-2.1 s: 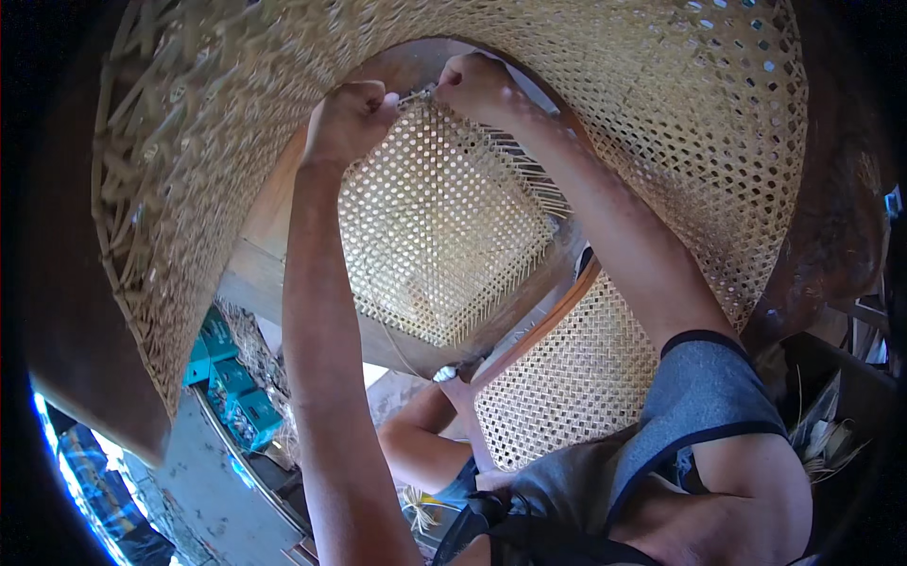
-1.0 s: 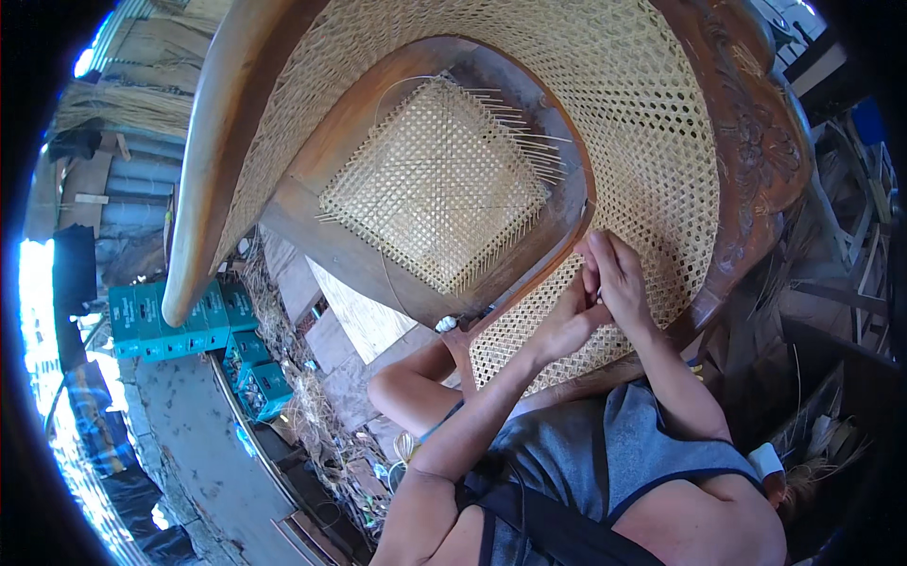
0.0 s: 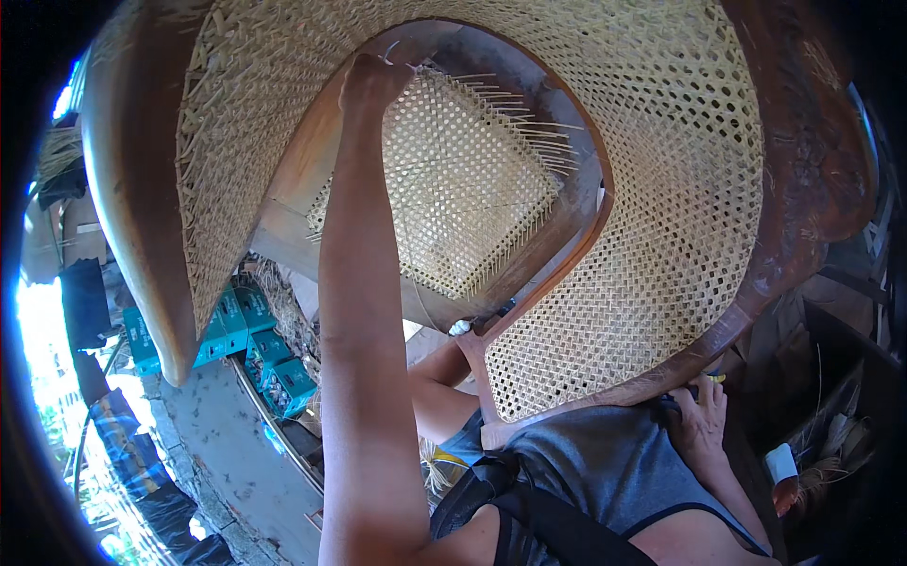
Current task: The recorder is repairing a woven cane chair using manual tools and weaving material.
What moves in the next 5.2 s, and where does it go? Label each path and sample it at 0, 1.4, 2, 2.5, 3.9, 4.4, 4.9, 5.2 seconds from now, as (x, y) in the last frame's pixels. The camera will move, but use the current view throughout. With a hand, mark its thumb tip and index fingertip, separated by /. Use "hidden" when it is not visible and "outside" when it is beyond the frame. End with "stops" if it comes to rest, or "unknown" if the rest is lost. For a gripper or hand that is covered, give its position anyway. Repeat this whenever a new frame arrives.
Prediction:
yellow-handled cutting pliers: (713, 381) (450, 140) (436, 127) (455, 130) (433, 69) (451, 76) stops
long thin cane strand: (394, 51) (401, 75) (395, 73) (403, 72) (389, 86) (392, 85) (396, 82) (405, 73)
left hand: (403, 76)/(378, 73) (393, 79)/(388, 84) stops
right hand: (673, 411)/(676, 392) (428, 123)/(435, 129) (409, 111)/(417, 120) (423, 112)/(433, 119) (412, 70)/(431, 66) (420, 67)/(434, 62) stops

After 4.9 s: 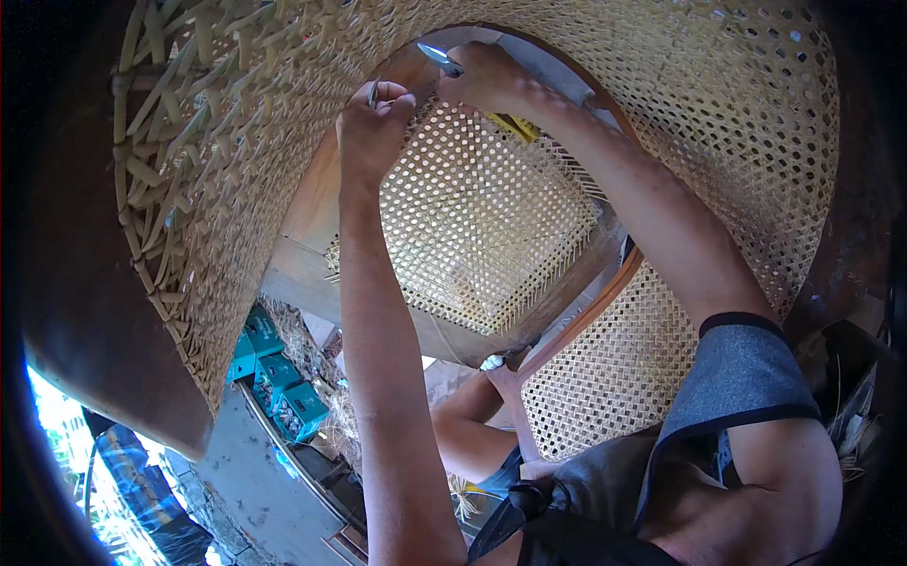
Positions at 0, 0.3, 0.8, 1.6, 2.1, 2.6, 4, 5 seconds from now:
wooden armchair with woven cane panels: (471, 219) (471, 219) (471, 219) (471, 219) (471, 219) (471, 219) (479, 235) (520, 209)
yellow-handled cutting pliers: (479, 93) (485, 93) (490, 93) (659, 322) (709, 431) (689, 420) (672, 453) (791, 288)
small metal knife: (373, 96) (383, 90) (386, 86) hidden hidden hidden (479, 415) (307, 509)
small white cloth wad: (492, 362) (492, 362) (492, 362) (492, 362) (492, 362) (492, 362) (496, 392) (322, 496)
long thin cane strand: (419, 102) (428, 92) (436, 90) (447, 448) hidden hidden hidden (558, 502)
left hand: (406, 99)/(401, 100) (423, 92)/(405, 101) (417, 92)/(399, 105) (517, 333)/(502, 330) (254, 477)/(228, 476) (313, 390)/(273, 380) (507, 413)/(498, 407) (316, 500)/(313, 483)
right hand: (444, 79)/(451, 76) (443, 78)/(447, 79) (445, 79)/(462, 83) (609, 322)/(620, 317) (689, 425)/(690, 426) (672, 416)/(667, 414) (637, 464)/(645, 437) (794, 248)/(814, 210)

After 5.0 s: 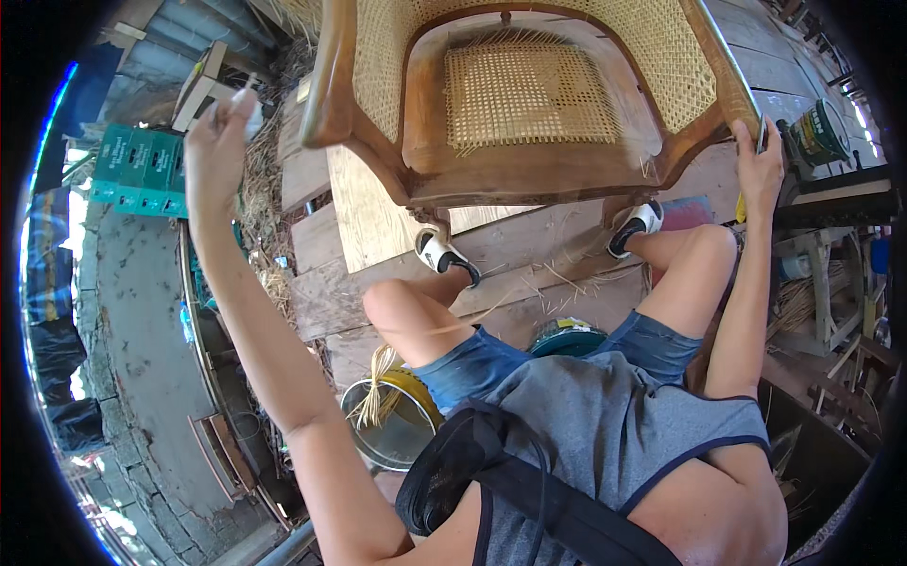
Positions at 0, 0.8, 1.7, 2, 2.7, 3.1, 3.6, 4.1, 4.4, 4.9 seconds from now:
wooden armchair with woven cane panels: (527, 99) (539, 81) (477, 73) (501, 59) (477, 60) (462, 52) (460, 64) (473, 87) stops
yellow-handled cutting pliers: (750, 177) (754, 168) (696, 34) outside outside (669, 53) (652, 248) (706, 309) (657, 372) (656, 371)
small metal knife: (217, 117) hidden hidden hidden (326, 293) (320, 316) (318, 320) (360, 397) (237, 447) (525, 280)
small white cloth wad: (247, 108) outside (269, 232) (326, 258) hidden hidden hidden (336, 378) (196, 402) (570, 243)
long thin cane strand: (475, 318) hidden hidden hidden hidden hidden hidden hidden hidden (480, 371)
left hand: (246, 92)/(248, 101) outside (278, 225)/(275, 234) (331, 251)/(346, 254) (292, 261)/(304, 260) (294, 285)/(305, 282) (284, 286)/(302, 284) (314, 351)/(324, 345) (199, 400)/(204, 387) (579, 230)/(588, 242)
right hand: (746, 121)/(765, 114) (749, 119)/(760, 117) outside outside outside (565, 253)/(567, 212) (613, 245)/(604, 216) (656, 307)/(648, 273) (628, 374)/(637, 359) (649, 287)/(639, 252)

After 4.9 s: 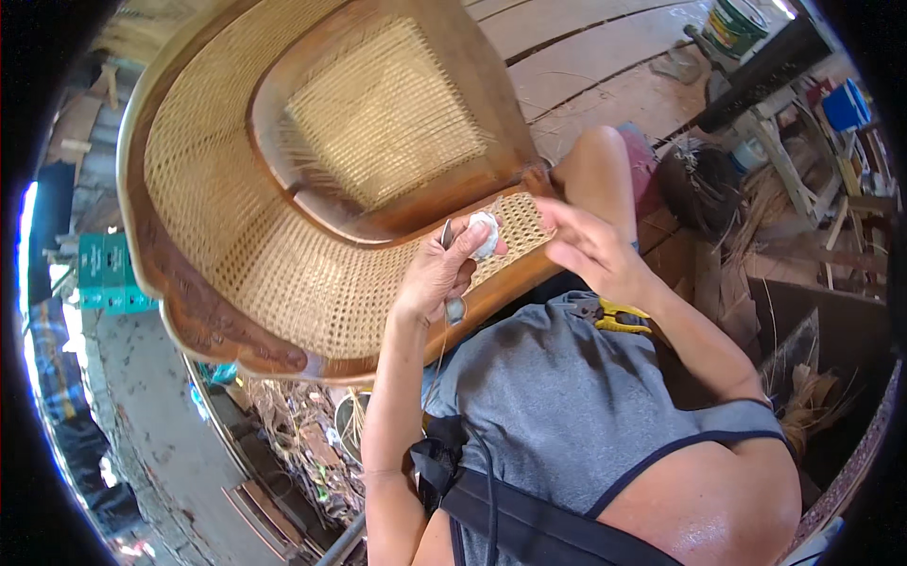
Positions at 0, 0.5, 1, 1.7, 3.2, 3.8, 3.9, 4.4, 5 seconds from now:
yellow-handled cutting pliers: (609, 314) (609, 314) (609, 314) (609, 314) (609, 314) (657, 278) (605, 208) (390, 221) (385, 224)
small metal knife: (451, 272) (452, 275) (411, 266) (469, 249) (590, 277) (598, 279) hidden hidden hidden
small white cloth wad: (483, 233) (500, 198) (529, 164) (525, 170) stops
long thin cane strand: (442, 347) (444, 337) (427, 316) (292, 231) (477, 308) (535, 283) (528, 280) hidden hidden
left hand: (479, 223)/(494, 228) (467, 212)/(482, 229) (417, 228)/(426, 232) (288, 249)/(302, 243) (417, 209)/(420, 204) (355, 210)/(352, 208) (343, 204)/(336, 203) (348, 191)/(348, 195) (343, 195)/(345, 197)
right hand: (552, 246)/(537, 222) (501, 207)/(497, 191) (513, 160)/(514, 147) (494, 258)/(483, 255) (596, 314)/(590, 295) (649, 298)/(628, 280) (586, 219)/(577, 205) (373, 220)/(373, 223) (364, 223)/(364, 225)

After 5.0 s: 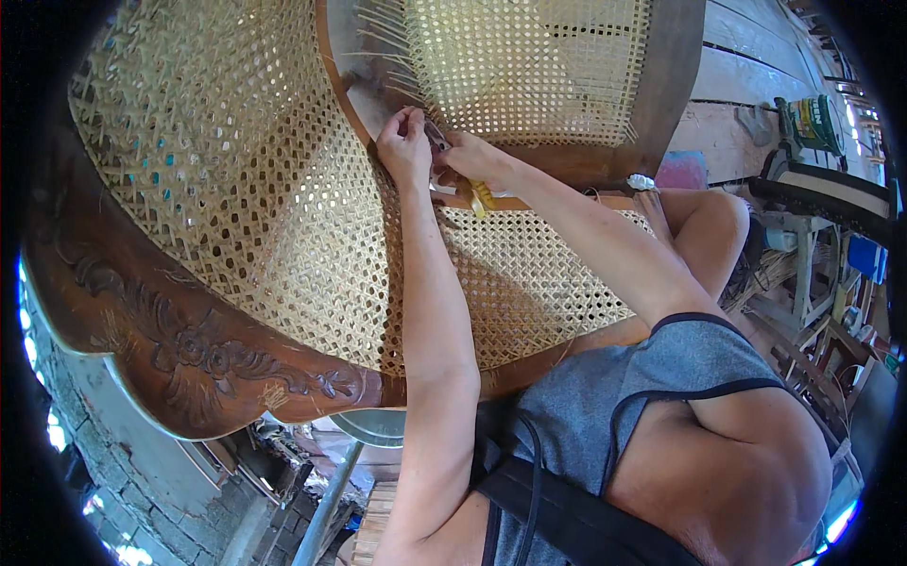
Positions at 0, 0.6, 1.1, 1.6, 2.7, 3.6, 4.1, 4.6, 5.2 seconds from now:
yellow-handled cutting pliers: (463, 170) (462, 173) (452, 160) (438, 154) (440, 152) (448, 150) (434, 139) (430, 150) (454, 185)
left hand: (415, 110)/(414, 113) (413, 110)/(408, 115) (409, 106)/(406, 110) (395, 89)/(392, 94) (398, 90)/(388, 98) (385, 77)/(375, 82) (391, 74)/(389, 80) (391, 77)/(389, 84) (505, 70)/(510, 61)
right hand: (436, 160)/(433, 161) (437, 156)/(433, 161) (431, 146)/(421, 149) (415, 138)/(413, 139) (422, 135)/(414, 141) (425, 135)/(420, 135) (406, 118)/(406, 124) (410, 129)/(404, 133) (408, 131)/(398, 138)

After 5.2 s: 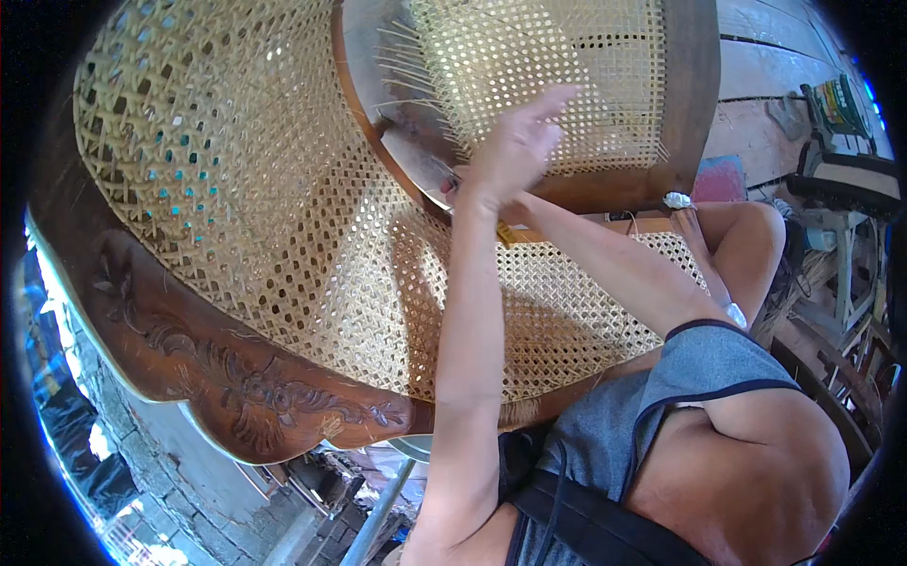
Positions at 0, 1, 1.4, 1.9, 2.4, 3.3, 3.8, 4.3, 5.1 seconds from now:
yellow-handled cutting pliers: (493, 221) (468, 173) (463, 174) (467, 164) (458, 155) (456, 158) (451, 149) (449, 142) (447, 137)
left hand: (528, 106)/(532, 95) (426, 112)/(425, 111) (419, 107)/(420, 108) (406, 100)/(406, 102) (401, 95)/(408, 99) (400, 85)/(397, 93) (407, 87)/(404, 90) (402, 74)/(404, 79) (392, 75)/(394, 79)
right hand: (445, 173)/(436, 178) (447, 156)/(441, 160) (442, 157)/(436, 158) (440, 152)/(435, 153) (433, 139)/(426, 138) (430, 138)/(426, 140) (424, 126)/(420, 129) (421, 119)/(413, 122) (424, 115)/(414, 118)

